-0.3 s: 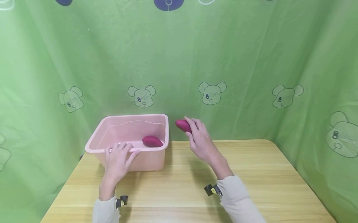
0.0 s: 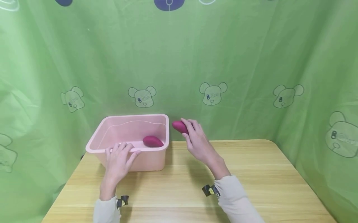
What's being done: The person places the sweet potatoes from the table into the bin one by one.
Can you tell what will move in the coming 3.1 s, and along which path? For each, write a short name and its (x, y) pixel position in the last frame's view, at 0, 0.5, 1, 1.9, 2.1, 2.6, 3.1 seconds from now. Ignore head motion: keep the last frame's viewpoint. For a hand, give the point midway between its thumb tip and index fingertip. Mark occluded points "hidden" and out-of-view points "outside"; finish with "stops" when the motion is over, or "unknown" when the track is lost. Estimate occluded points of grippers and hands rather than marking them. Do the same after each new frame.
purple sweet potato: (182, 128) (178, 129) (172, 128) (160, 132) (158, 132) (154, 134) (149, 137)
right hand: (191, 125) (188, 126) (182, 126) (171, 129) (168, 130) (163, 132) (159, 135)

